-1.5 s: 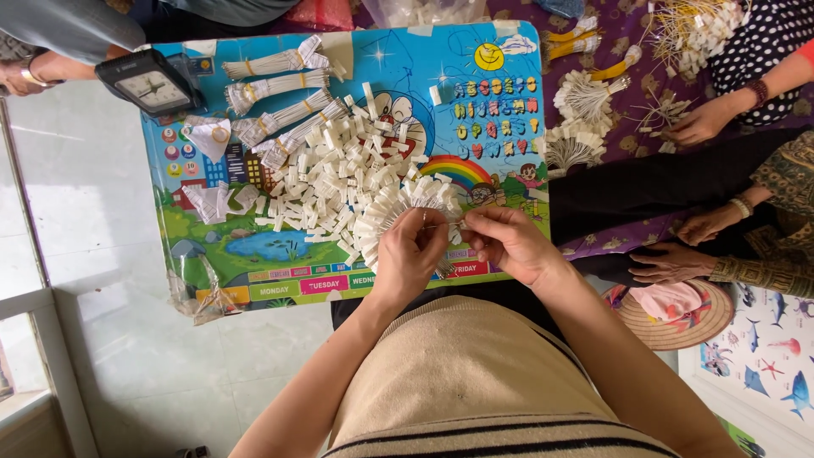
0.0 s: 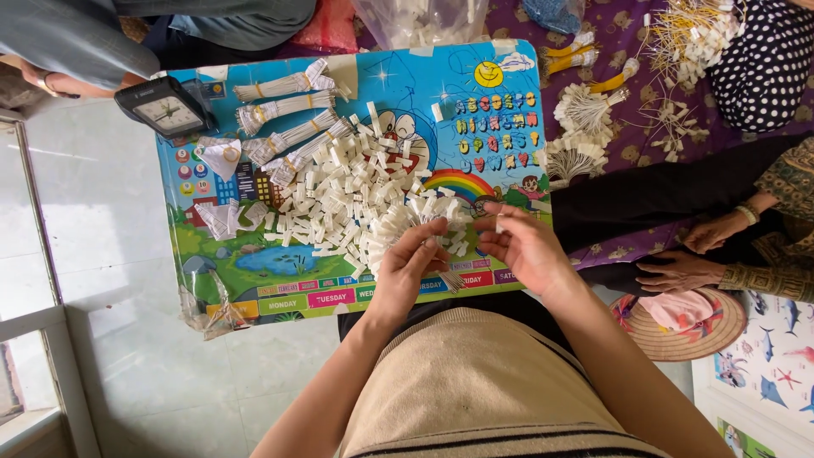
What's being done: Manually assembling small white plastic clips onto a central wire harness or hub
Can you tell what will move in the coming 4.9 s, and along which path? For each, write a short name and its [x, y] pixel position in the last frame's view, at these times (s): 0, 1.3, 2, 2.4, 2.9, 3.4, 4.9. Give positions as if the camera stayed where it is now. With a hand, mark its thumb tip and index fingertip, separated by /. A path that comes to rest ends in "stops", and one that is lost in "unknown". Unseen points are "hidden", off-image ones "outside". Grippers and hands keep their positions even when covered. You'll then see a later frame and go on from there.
fanned wire bunch with white clips: [417, 229] [416, 224] [418, 223] [439, 222] [563, 145] [599, 65] [559, 82]
banded white wire bundle: [291, 136] [291, 136] [291, 136] [291, 136] [291, 136] [291, 136] [402, 170]
left hand: [430, 243]/[443, 222] [448, 243]/[451, 251] [448, 240]/[451, 245] [438, 227]/[439, 225] [352, 199]/[359, 199] [328, 189]/[333, 190] [368, 181]/[368, 166]
right hand: [498, 218]/[486, 208] [477, 226]/[464, 228] [461, 232]/[450, 232] [441, 284]/[452, 258] [609, 193]/[593, 194] [617, 81]/[609, 99] [414, 193]/[402, 189]

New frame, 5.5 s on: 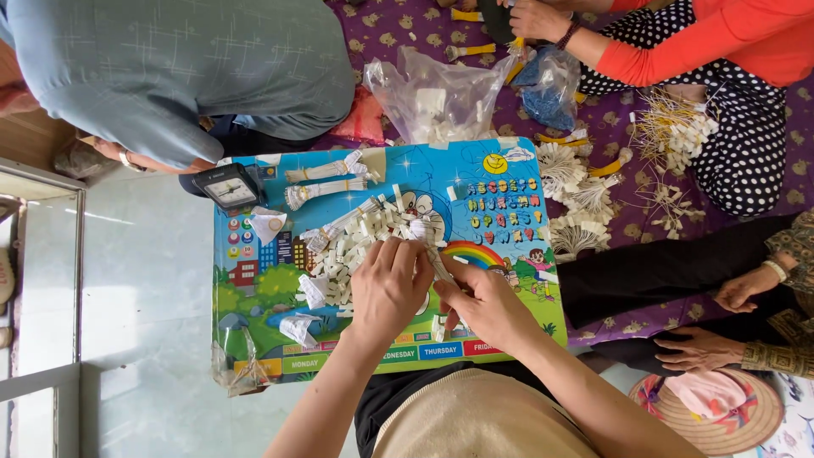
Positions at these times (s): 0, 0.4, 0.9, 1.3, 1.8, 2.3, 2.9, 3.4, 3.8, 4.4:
banded white wire bundle: [435, 261] [441, 272] [461, 309] [459, 316] [450, 254] [495, 249] [497, 228] [488, 236] [481, 230] [481, 230]
crumpled white paper wrapper: [299, 331] [299, 331] [299, 331] [299, 331] [299, 331] [310, 279] [301, 274] [274, 270] [263, 230] [257, 231]
crumpled white paper wrapper: [312, 291] [312, 291] [312, 291] [312, 291] [312, 291] [313, 283] [302, 275] [274, 271] [262, 230] [253, 228]
cone-shaped white paper wrapper: [267, 225] [267, 225] [267, 225] [267, 225] [267, 225] [267, 225] [267, 225] [267, 225] [274, 218] [249, 222]
left hand: [418, 254]/[420, 254] [428, 278]/[430, 282] [421, 277]/[423, 288] [342, 216]/[346, 224] [445, 264]/[422, 231] [295, 275]/[293, 264] [297, 282]/[292, 291] [254, 238]/[253, 227] [275, 226]/[243, 213] [247, 248]/[247, 249]
right hand: [432, 285]/[430, 268] [440, 280]/[439, 277] [472, 311]/[465, 320] [469, 318]/[459, 328] [440, 267]/[456, 275] [489, 252]/[484, 253] [486, 230]/[498, 224] [482, 229]/[489, 224] [427, 201]/[423, 195] [350, 204]/[327, 197]

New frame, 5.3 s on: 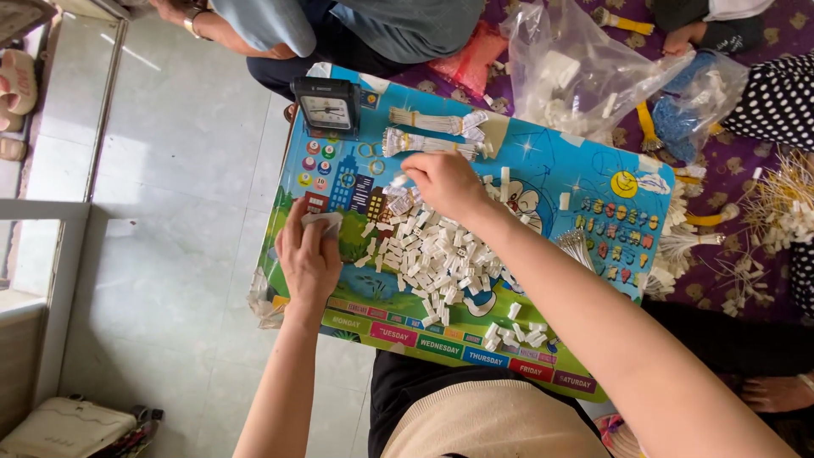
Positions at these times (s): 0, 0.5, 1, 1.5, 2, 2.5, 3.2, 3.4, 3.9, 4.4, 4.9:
banded white wire bundle: [404, 197] [416, 194] [497, 152] [542, 213] [635, 246] [612, 265] [525, 277] [525, 278] [529, 269] [526, 266] [533, 273]
left hand: [328, 232]/[325, 224] [338, 232]/[337, 220] [351, 240]/[368, 222] [382, 200]/[408, 198] [389, 193]/[392, 187] [380, 182]/[379, 181] [511, 272]/[512, 273] [511, 279]/[513, 280] [520, 274]/[520, 272] [518, 278]/[513, 283] [513, 291]/[509, 286]
right hand: [404, 173]/[396, 171] [417, 207]/[419, 190] [491, 162]/[498, 142] [540, 226]/[550, 209] [625, 241]/[638, 233] [609, 254]/[606, 246] [520, 291]/[523, 277] [522, 293]/[519, 282] [530, 283]/[522, 284] [525, 279]/[517, 286] [528, 279]/[539, 312]

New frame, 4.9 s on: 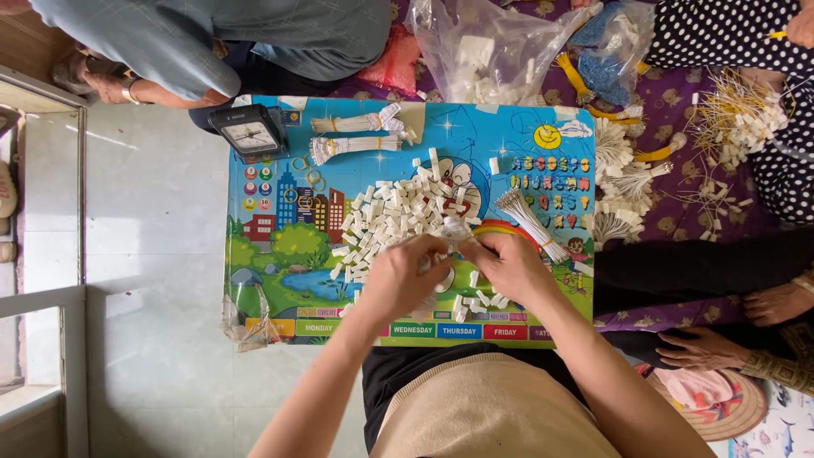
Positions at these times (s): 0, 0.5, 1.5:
left hand: [448, 260]/[445, 258] [411, 239]/[418, 242] [437, 225]/[432, 227]
right hand: [460, 247]/[479, 275] [475, 251]/[477, 273] [445, 252]/[453, 263]

